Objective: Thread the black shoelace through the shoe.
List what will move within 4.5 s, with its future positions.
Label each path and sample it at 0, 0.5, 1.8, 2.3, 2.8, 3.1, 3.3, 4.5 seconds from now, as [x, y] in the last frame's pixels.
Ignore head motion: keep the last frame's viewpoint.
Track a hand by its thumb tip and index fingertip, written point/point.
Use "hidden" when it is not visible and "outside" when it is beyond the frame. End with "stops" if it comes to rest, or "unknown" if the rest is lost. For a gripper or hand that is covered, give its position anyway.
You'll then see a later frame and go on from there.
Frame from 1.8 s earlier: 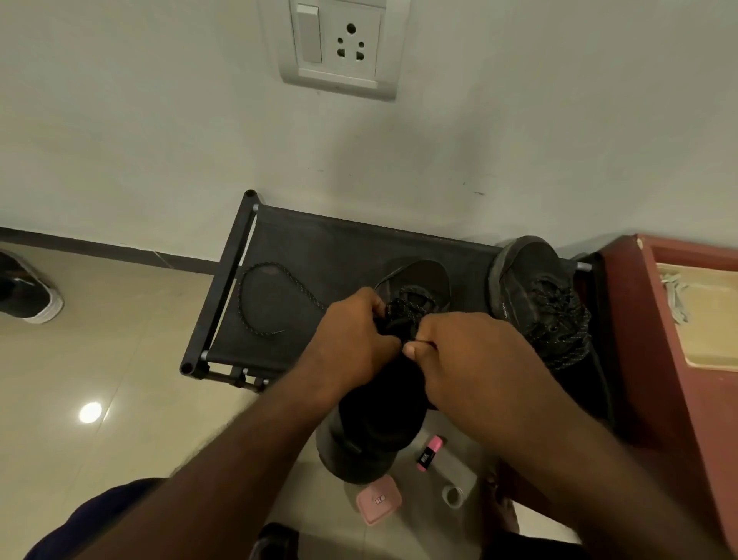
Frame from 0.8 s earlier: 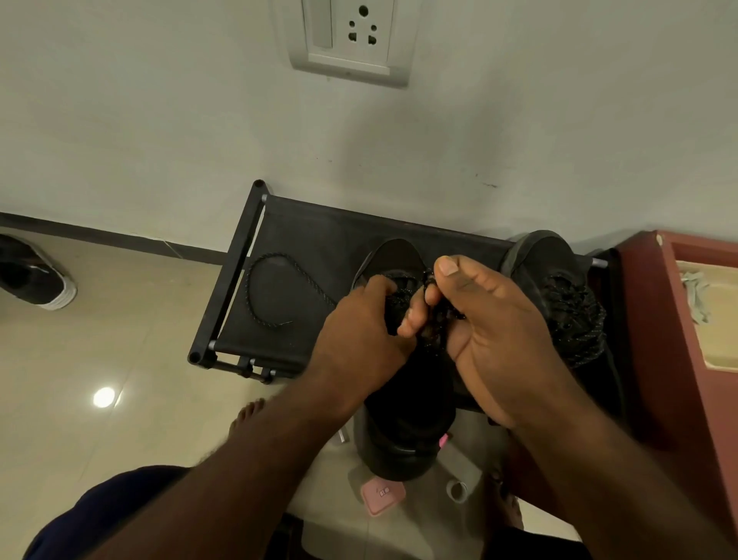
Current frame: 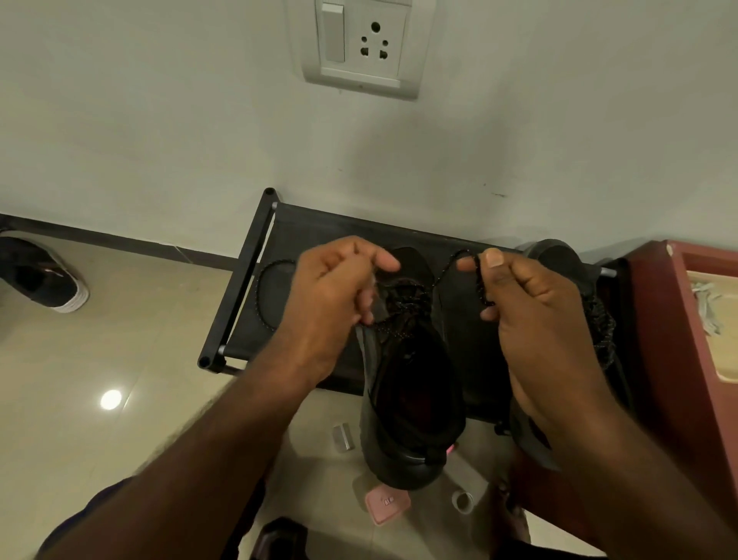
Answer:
black speckled shoelace: [406, 298] [411, 303] [418, 307] [418, 312] [411, 306] [409, 301] stops
left hand: [371, 263]/[392, 270] [384, 254]/[378, 219] [421, 305]/[425, 314] [434, 330]/[432, 335] [438, 330]/[435, 335] [437, 322]/[435, 333] [436, 325]/[433, 334] [438, 319]/[433, 322]
right hand: [491, 250]/[460, 257] [465, 273]/[444, 271] [435, 335]/[426, 312] [449, 337]/[436, 323] [449, 339]/[436, 325] [447, 338]/[435, 325] [445, 338]/[433, 325] [452, 328]/[435, 335]

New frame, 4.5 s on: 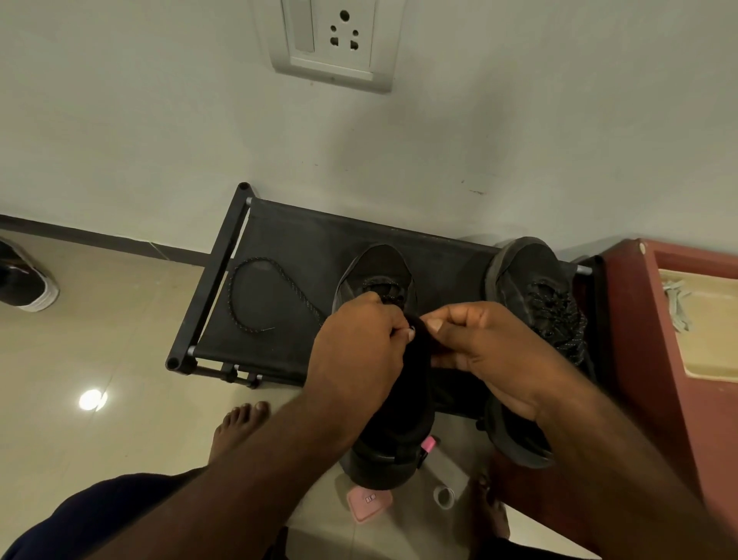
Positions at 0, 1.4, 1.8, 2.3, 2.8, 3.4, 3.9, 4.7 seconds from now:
left hand: [413, 319]/[409, 321] [403, 336]/[415, 322] [411, 335]/[415, 318] [409, 339]/[412, 316] [409, 337]/[409, 311] [406, 336]/[405, 303] [397, 334]/[378, 331] [393, 307]/[406, 277]
right hand: [428, 328]/[411, 335] [429, 336]/[432, 350] [445, 300]/[433, 306] [422, 296]/[418, 301] [419, 298]/[446, 338] [465, 272]/[473, 302] [414, 328]/[386, 306] [416, 312]/[413, 322]

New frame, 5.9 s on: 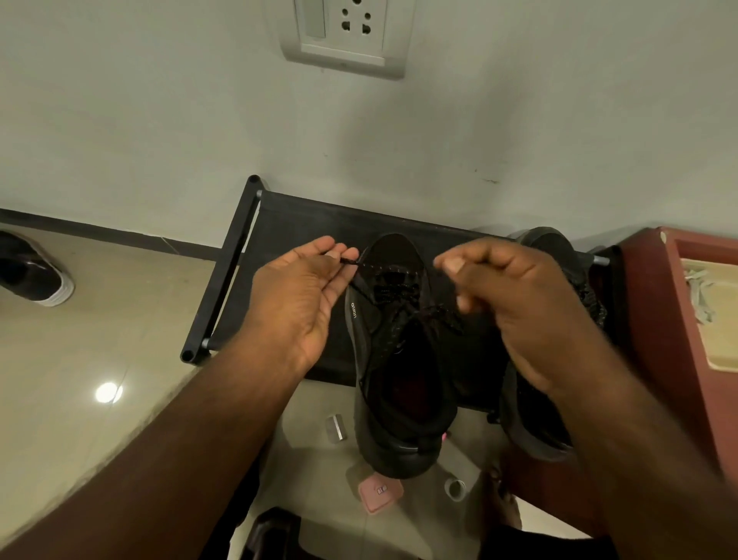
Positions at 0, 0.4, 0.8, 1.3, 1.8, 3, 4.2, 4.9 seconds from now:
black speckled shoelace: [398, 289] [417, 293] [401, 281] [403, 287] [400, 282] [396, 284] [390, 286] [401, 285]
left hand: [337, 257]/[337, 240] [416, 252]/[423, 238] [334, 221]/[349, 241] [418, 336]/[399, 304] [410, 331]/[425, 291] [406, 352]/[406, 332] [405, 361]/[399, 324] [416, 317]/[411, 325]
right hand: [452, 261]/[440, 261] [438, 268]/[435, 259] [453, 274]/[434, 260] [455, 255]/[441, 260] [436, 296]/[432, 309] [415, 301]/[421, 298] [413, 339]/[397, 316] [426, 335]/[405, 321]

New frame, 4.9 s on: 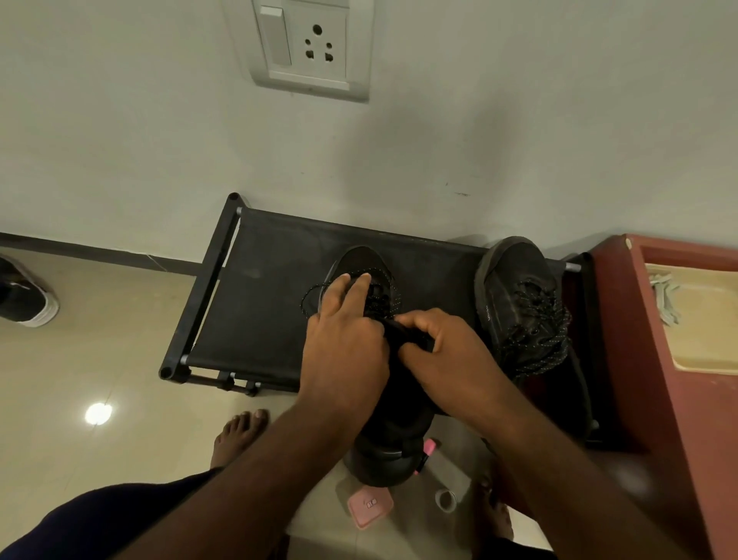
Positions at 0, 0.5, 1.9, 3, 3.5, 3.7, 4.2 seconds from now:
black speckled shoelace: [375, 297] [373, 299] [364, 305] [369, 318] [381, 310] [377, 313] [378, 318]
left hand: [390, 327]/[387, 335] [389, 338]/[387, 349] [381, 345]/[365, 376] [380, 390]/[349, 411] [386, 285]/[402, 322] [378, 279]/[381, 318] [385, 283]/[381, 325]
right hand: [399, 345]/[379, 331] [388, 339]/[390, 318] [382, 338]/[387, 282] [394, 336]/[404, 274] [383, 322]/[395, 278] [381, 319]/[388, 281] [375, 316]/[389, 289]

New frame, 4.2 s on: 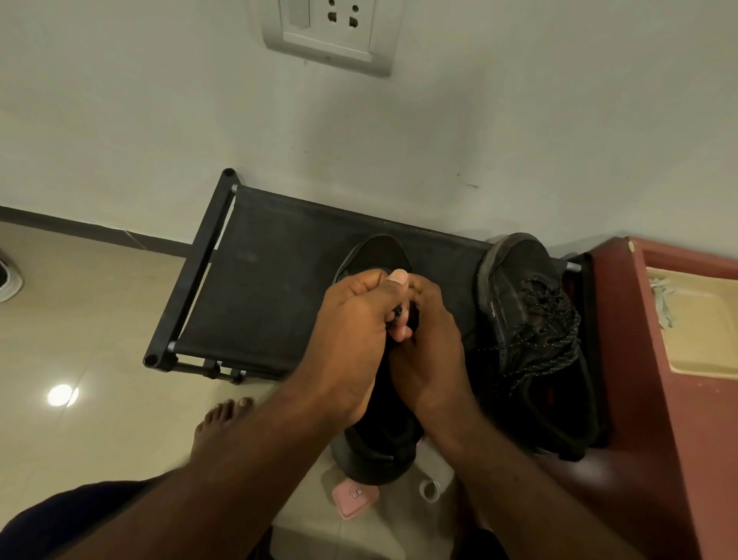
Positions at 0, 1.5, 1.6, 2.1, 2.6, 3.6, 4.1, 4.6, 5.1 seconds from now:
black sneaker: [378, 361] [385, 366] [387, 367] [392, 368] [392, 368] [386, 366] [383, 379] [380, 375] [380, 373]
black speckled shoelace: [394, 312] [378, 291] [386, 294] [396, 280] [417, 279] [398, 298] [380, 301] [374, 298] [376, 297]
left hand: [400, 275]/[401, 320] [354, 273]/[377, 283] [368, 296]/[382, 303] [367, 249]/[379, 257] [416, 277]/[432, 273] [386, 326]/[379, 330] [360, 323]/[365, 331] [357, 324]/[366, 331] [361, 316]/[365, 337]
right hand: [382, 308]/[396, 280] [398, 324]/[390, 296] [400, 320]/[395, 284] [427, 287]/[418, 279] [414, 284]/[411, 263] [573, 214]/[565, 207] [393, 315]/[381, 311] [381, 311]/[376, 309] [386, 306]/[383, 299]

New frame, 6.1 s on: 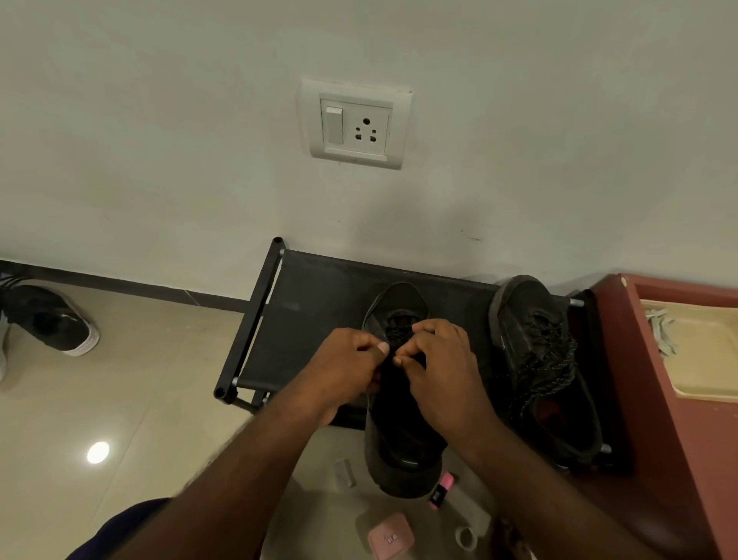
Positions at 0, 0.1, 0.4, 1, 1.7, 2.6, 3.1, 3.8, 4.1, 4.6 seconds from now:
left hand: [385, 345]/[397, 359] [385, 345]/[394, 356] [389, 353]/[395, 361] [383, 344]/[386, 358] [386, 336]/[388, 352] [395, 335]/[397, 348] [356, 293]/[366, 302] [381, 343]/[381, 365] [378, 318]/[375, 341] [359, 291]/[340, 305]
right hand: [399, 356]/[394, 360] [399, 354]/[397, 358] [403, 359]/[399, 355] [399, 356]/[400, 352] [401, 354]/[405, 362] [400, 355]/[405, 365] [397, 354]/[403, 363] [388, 354]/[400, 339] [395, 358]/[400, 336] [403, 364]/[398, 329]

